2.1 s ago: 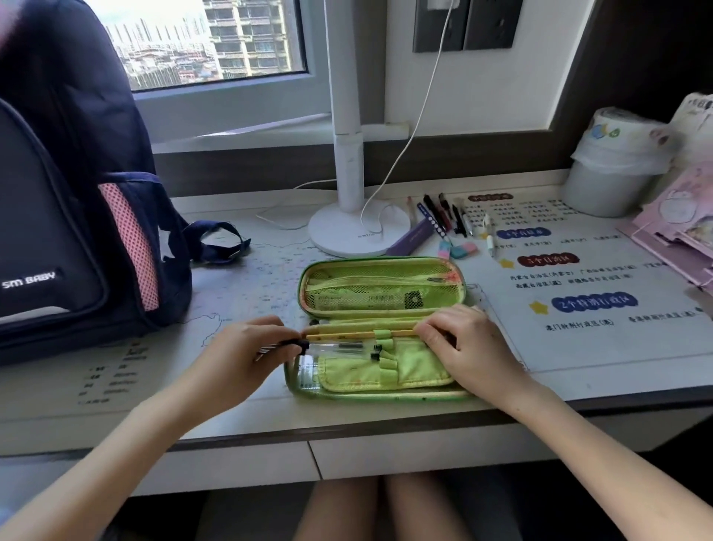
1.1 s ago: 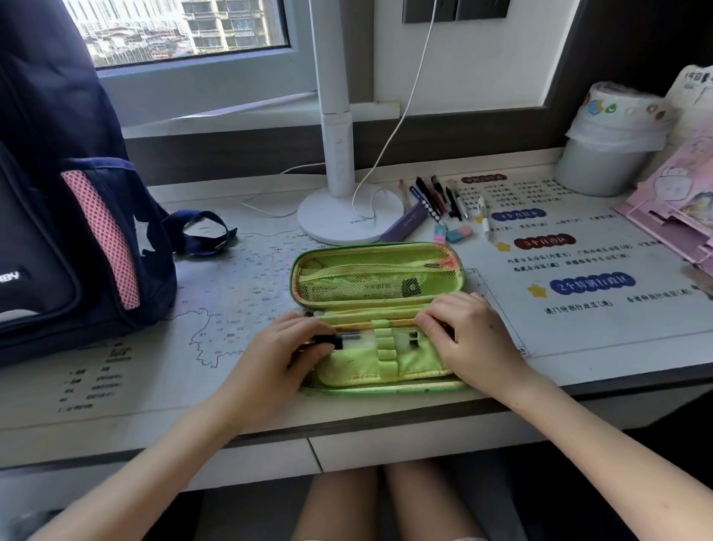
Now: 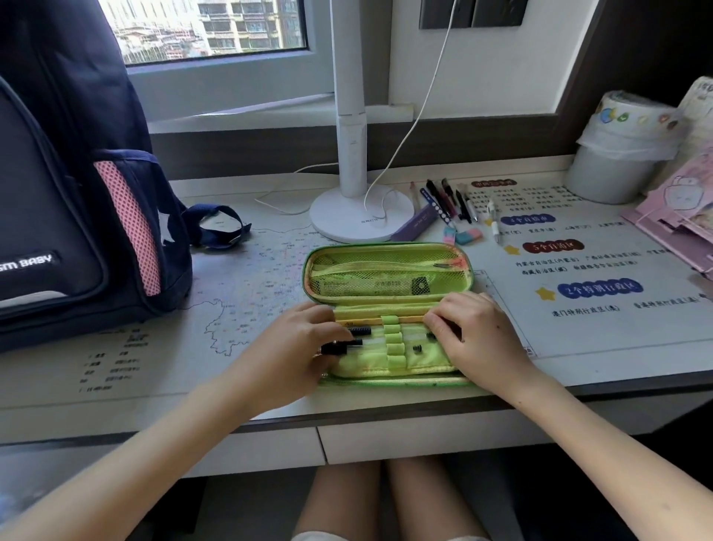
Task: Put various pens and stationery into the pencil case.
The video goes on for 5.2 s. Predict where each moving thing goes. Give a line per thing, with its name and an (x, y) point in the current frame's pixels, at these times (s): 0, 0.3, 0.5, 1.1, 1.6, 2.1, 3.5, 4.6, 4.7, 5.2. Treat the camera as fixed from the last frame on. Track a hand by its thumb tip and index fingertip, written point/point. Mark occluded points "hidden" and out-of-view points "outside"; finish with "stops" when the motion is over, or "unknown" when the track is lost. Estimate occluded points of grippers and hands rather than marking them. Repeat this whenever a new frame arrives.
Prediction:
blue dotted pencil: (436, 206) (436, 206) (436, 206) (435, 201) (401, 315) (308, 361) (372, 362) stops
white pen: (494, 221) (494, 221) (494, 221) (494, 221) (494, 221) (494, 221) (473, 186) (384, 345) (379, 353) (361, 365)
thick black pen: hidden hidden hidden hidden (439, 196) (439, 196) (439, 196) (374, 353) (369, 357) (389, 371)
left hand: (333, 361)/(349, 348) (346, 303)/(342, 307) (353, 352)/(341, 338) (366, 282)/(345, 288) (383, 297)/(382, 302) (285, 353)/(288, 358) (380, 214)/(372, 228) (339, 266)/(360, 282) (329, 287)/(356, 299) (339, 348)/(350, 312)
right hand: (428, 315)/(429, 328) (472, 260)/(467, 269) (484, 240)/(478, 237) (455, 218)/(465, 217) (430, 313)/(434, 324) (440, 336)/(443, 336) (475, 203)/(481, 206) (408, 340)/(430, 345) (405, 350)/(419, 350) (394, 352)/(407, 361)

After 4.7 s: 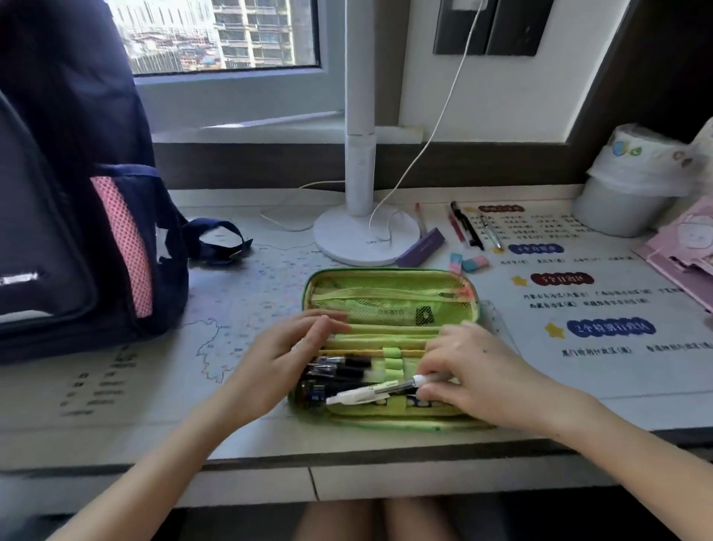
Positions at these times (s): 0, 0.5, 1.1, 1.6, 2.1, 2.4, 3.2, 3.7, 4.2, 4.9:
white pen: (379, 392) (358, 408) (352, 379) (368, 375) stops
thick black pen: (368, 394) (389, 414) (370, 414) stops
clear pen with red tip: (420, 219) (420, 219) (420, 219) (420, 219) (420, 219) (430, 207) (463, 171) (403, 259) (397, 355) hidden
bunch of pink, black and silver pens: (468, 226) (468, 226) (468, 226) (468, 226) (465, 229) (449, 233) (481, 244) (493, 217) (426, 300) (384, 337)
left hand: (329, 321)/(356, 332) (336, 385)/(350, 345) (322, 371)/(325, 311) (360, 238)/(371, 239) (405, 200)/(406, 213) (420, 216)/(417, 215) (455, 183)/(444, 187) (380, 261)/(380, 263) (362, 346)/(361, 345) (324, 342)/(342, 335)
right hand: (406, 390)/(421, 390) (395, 395)/(408, 403) (381, 385)/(366, 376) (482, 244)/(482, 238) (455, 224)/(476, 222) (432, 219)/(458, 222) (482, 236)/(483, 227) (479, 220)/(490, 223) (428, 321)/(443, 322) (384, 342)/(399, 345)

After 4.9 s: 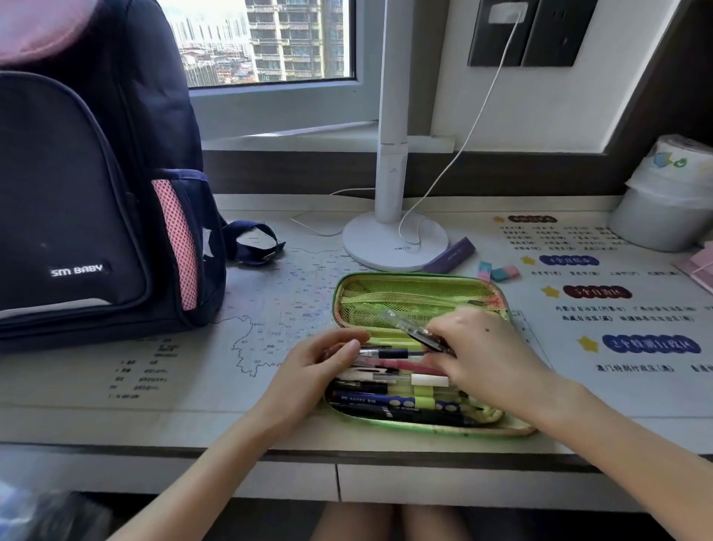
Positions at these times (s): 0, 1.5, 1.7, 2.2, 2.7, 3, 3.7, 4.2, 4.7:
bunch of pink, black and silver pens: (414, 340) (434, 347) (421, 357) (384, 364) (400, 370) stops
flat purple box: (449, 257) (449, 257) (449, 257) (449, 257) (447, 262) (444, 258) (418, 295) (416, 290) (413, 286)
left hand: (356, 341)/(373, 336) (399, 405)/(404, 393) (390, 401)/(393, 396) (354, 328)/(368, 324) (392, 266)/(384, 273) (397, 290)/(387, 300) (390, 286)/(390, 294) (388, 288)/(387, 299) (396, 303)/(375, 289)
right hand: (414, 345)/(429, 348) (434, 349)/(440, 316) (421, 344)/(427, 333) (397, 347)/(375, 329) (462, 253)/(450, 232) (459, 258)/(460, 247) (418, 282)/(404, 287) (443, 287)/(444, 290) (448, 276)/(449, 283)

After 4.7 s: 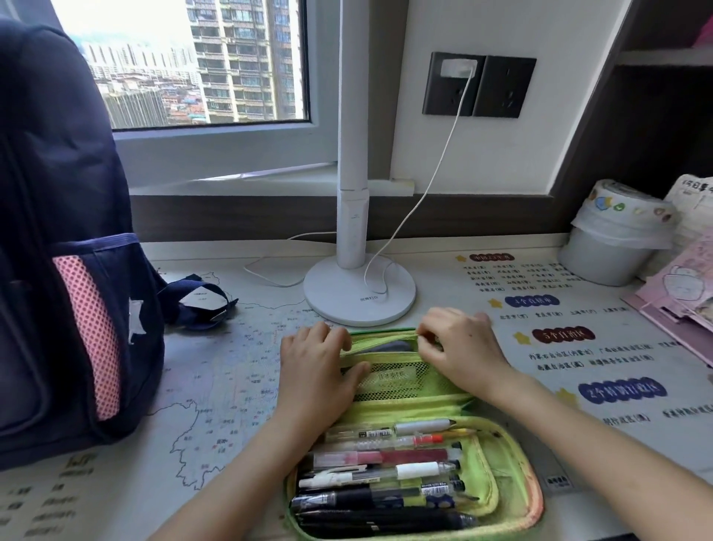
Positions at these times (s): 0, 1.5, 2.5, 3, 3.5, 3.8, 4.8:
green pencil case: (403, 427) (392, 427) (400, 428) (402, 431) (399, 428) (394, 423) (400, 375)
pair of pink and blue erasers: (469, 321) (469, 321) (469, 321) (457, 320) (484, 317) (482, 433) (475, 413)
left hand: (369, 368)/(345, 354) (453, 346)/(454, 336) (321, 339)/(307, 338) (351, 335)/(351, 334) (332, 344)/(328, 334) (330, 339)/(319, 328) (336, 281)/(346, 288)
right hand: (423, 333)/(425, 340) (463, 342)/(456, 332) (486, 323)/(474, 319) (458, 312)/(465, 324) (481, 330)/(477, 319) (477, 449)/(482, 430) (461, 293)/(455, 301)

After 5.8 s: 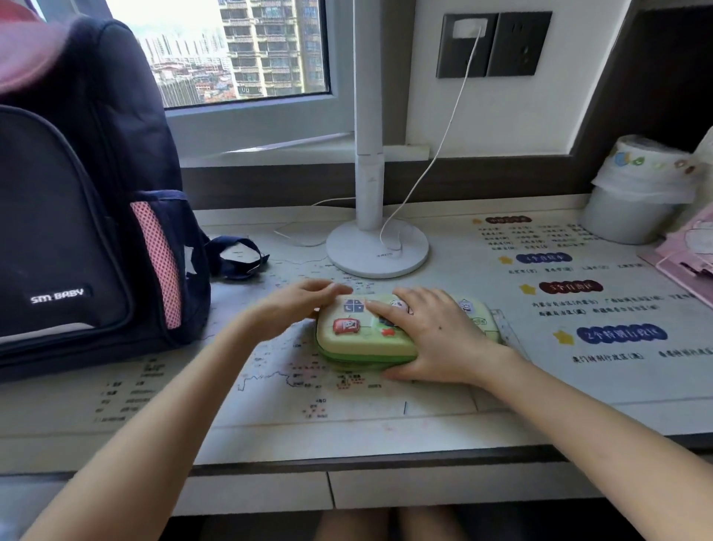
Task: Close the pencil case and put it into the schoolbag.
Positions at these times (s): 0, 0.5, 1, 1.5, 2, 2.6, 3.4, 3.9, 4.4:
green pencil case: (403, 330) (401, 331) (398, 343) (411, 344) (421, 341) (429, 351) (503, 274) stops
navy and pink schoolbag: (91, 206) (91, 206) (91, 206) (91, 206) (91, 206) (91, 206) (91, 206) outside outside
left hand: (340, 287)/(354, 291) (334, 301)/(325, 314) (357, 384)/(347, 416) (342, 390)/(377, 299) (356, 382)/(397, 298) (350, 368)/(402, 298) (155, 176)/(92, 97) (48, 162)/outside outside
right hand: (381, 372)/(367, 296) (382, 371)/(372, 306) (373, 378)/(368, 313) (368, 385)/(406, 404) (520, 393)/(530, 393) (417, 358)/(405, 301) (245, 128)/(276, 119) outside/(73, 11) outside/(165, 45)

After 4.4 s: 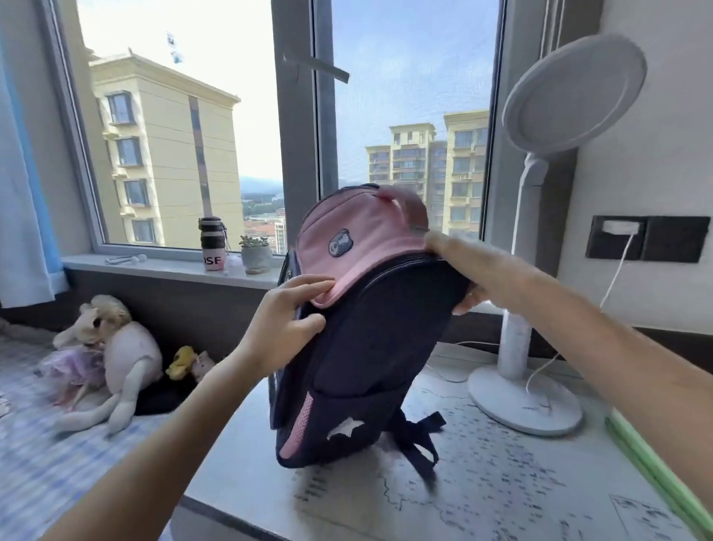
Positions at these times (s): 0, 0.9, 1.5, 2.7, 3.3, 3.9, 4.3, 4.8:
green pencil case: (663, 474) (663, 474) (663, 474) (663, 474) (663, 474) (663, 474) (663, 474) (709, 489)
navy and pink schoolbag: (362, 323) (513, 447) (519, 432) (493, 420) (484, 432) (487, 445) (515, 461) (518, 458)
left hand: (315, 321)/(342, 287) (451, 411)/(478, 421) (479, 371)/(467, 358) (435, 336)/(435, 365) (433, 314)/(433, 336) (439, 339)/(437, 349) (422, 316)/(419, 324) (430, 330)/(426, 334)
right hand: (420, 243)/(425, 256) (670, 482)/(666, 510) (639, 397)/(612, 372) (457, 363)/(435, 350) (518, 535)/outside (491, 412)/(488, 398) outside (691, 503)/outside

